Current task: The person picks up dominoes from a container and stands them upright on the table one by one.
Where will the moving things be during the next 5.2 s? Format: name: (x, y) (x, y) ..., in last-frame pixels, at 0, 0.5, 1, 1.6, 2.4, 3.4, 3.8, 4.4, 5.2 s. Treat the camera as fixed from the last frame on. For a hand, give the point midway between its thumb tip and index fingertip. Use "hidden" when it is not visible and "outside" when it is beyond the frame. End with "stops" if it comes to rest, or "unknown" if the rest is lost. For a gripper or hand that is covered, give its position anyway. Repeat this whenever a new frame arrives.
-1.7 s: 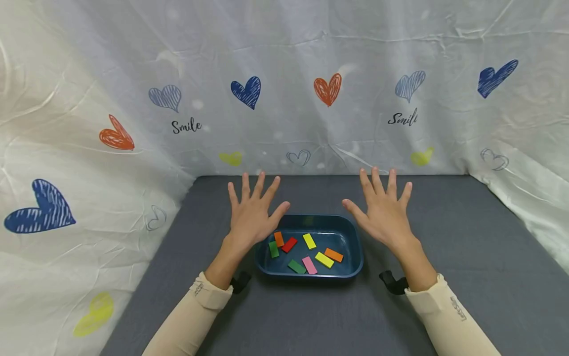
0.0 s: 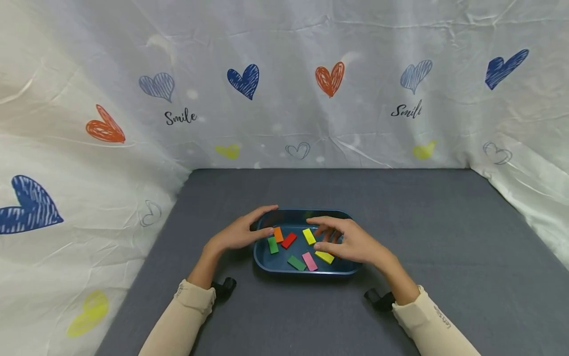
right hand: (309, 236) (286, 248) (285, 253) (284, 259) (286, 264) (291, 266) (290, 263) (293, 258) (294, 260)

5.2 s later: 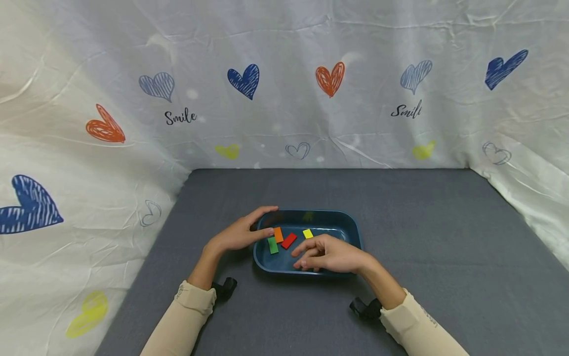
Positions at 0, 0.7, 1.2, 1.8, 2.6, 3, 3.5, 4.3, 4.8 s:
green domino: (296, 267) (297, 269) (298, 269) (298, 268) (321, 245) (353, 219) (367, 216) (367, 224) hidden
right hand: (294, 260) (293, 264) (291, 263) (295, 265) (317, 246) (349, 217) (362, 217) (362, 224) (361, 213)

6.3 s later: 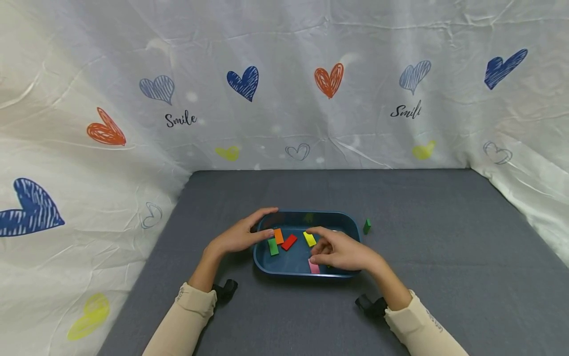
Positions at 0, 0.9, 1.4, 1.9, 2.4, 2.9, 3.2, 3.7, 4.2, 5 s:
pink domino: (314, 266) (304, 269) (304, 271) (305, 273) (306, 272) (308, 272) (313, 263) (335, 238) (371, 211) (378, 221)
right hand: (306, 247) (300, 254) (297, 265) (300, 265) (303, 265) (304, 268) (310, 263) (333, 242) (366, 214) (373, 223)

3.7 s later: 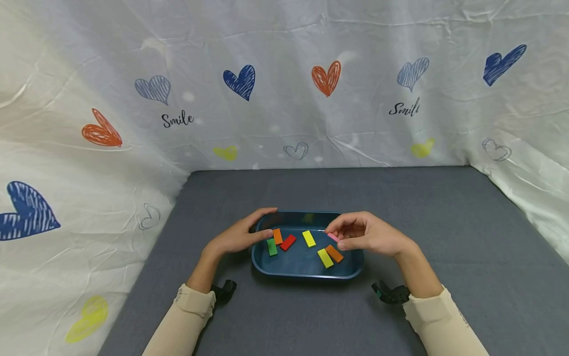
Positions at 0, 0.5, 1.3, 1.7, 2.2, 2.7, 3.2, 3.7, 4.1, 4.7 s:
pink domino: (333, 237) (370, 210) (376, 220) (375, 223) stops
right hand: (332, 241) (365, 213) (371, 222) (371, 226) (371, 226) (370, 220) (357, 211) (328, 228) (311, 236) (302, 239)

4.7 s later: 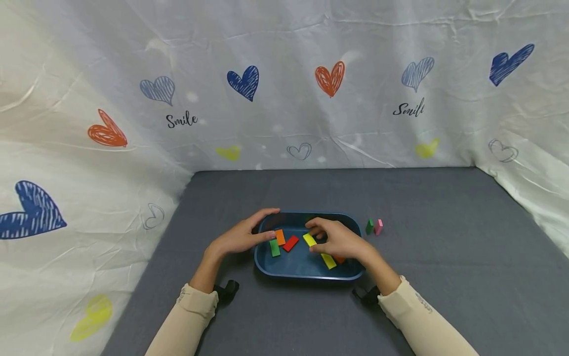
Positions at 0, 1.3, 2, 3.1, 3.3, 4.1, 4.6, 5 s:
yellow domino: (310, 240) (310, 273) hidden (312, 273) (313, 272) (341, 244) (390, 222) (398, 223)
right hand: (305, 240) (299, 269) (299, 270) (308, 270) (308, 271) (339, 247) (387, 221) (396, 222)

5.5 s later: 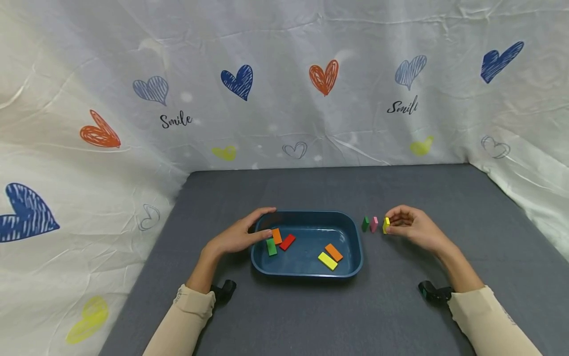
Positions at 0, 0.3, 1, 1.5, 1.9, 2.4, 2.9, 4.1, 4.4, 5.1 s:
right hand: (383, 225) (382, 226) (380, 222) (363, 214) (338, 230) (318, 242) (311, 259) (304, 252) stops

